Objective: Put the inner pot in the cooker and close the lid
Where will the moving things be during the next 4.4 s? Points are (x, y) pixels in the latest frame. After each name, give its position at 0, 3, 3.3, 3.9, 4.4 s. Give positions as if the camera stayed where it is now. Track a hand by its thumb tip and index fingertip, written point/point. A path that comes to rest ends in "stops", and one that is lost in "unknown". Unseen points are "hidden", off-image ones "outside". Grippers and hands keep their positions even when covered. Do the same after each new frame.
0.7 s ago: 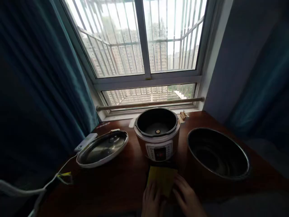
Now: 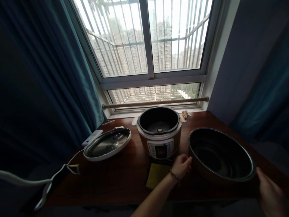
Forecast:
inner pot with dark interior: (220, 157) (157, 112) (158, 113) (158, 116) (159, 118)
left hand: (193, 156)/(191, 164) (140, 107)/(134, 111) (141, 109)/(136, 114) (142, 115)/(137, 120) (143, 121)/(139, 125)

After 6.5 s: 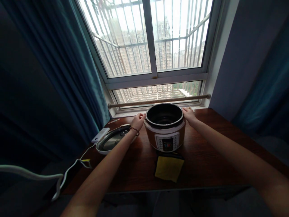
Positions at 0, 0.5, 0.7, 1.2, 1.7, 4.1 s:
round white-rimmed cooker lid: (114, 139) (114, 139) (114, 139) (114, 139) (114, 139) (124, 98)
left hand: (146, 115)/(146, 118) (146, 116)/(146, 113) (147, 117)/(146, 114) (138, 129)/(138, 125) (113, 167)/(113, 166) (117, 95)/(117, 98)

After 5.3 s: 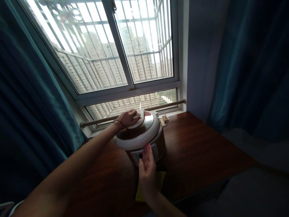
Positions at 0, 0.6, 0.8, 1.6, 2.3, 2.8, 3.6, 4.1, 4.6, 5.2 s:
left hand: (140, 118)/(137, 116) (141, 119)/(141, 115) (141, 119)/(141, 115) (142, 120)/(143, 116) (144, 119)/(144, 115) (146, 117)/(142, 116) (146, 116)/(141, 115) (146, 116)/(141, 116) (137, 117)/(134, 109) (146, 201)/(147, 191)
right hand: (142, 159)/(149, 144) (164, 129)/(166, 121) (164, 118)/(165, 116) (164, 118)/(165, 117) (164, 119)/(165, 116) (164, 120)/(165, 116) (162, 122)/(160, 118) (164, 120)/(164, 117) unknown

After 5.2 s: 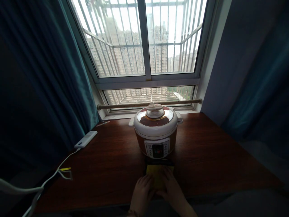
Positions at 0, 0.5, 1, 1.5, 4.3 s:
round white-rimmed cooker lid: (155, 119) (155, 119) (155, 119) (155, 119) (167, 116)
yellow cleaning cloth: (159, 176) (156, 179) (163, 179) (166, 174) (213, 168)
brown and white electric cooker body: (157, 143) (157, 143) (157, 143) (157, 143) (168, 139)
left hand: (152, 188)/(155, 179) (145, 184)/(148, 180) (142, 166)/(142, 164) (151, 192)/(154, 180) (144, 116)/(144, 119)
right hand: (160, 193)/(159, 172) (164, 186)/(161, 171) (176, 166)/(178, 161) (164, 190)/(162, 176) (185, 108)/(184, 112)

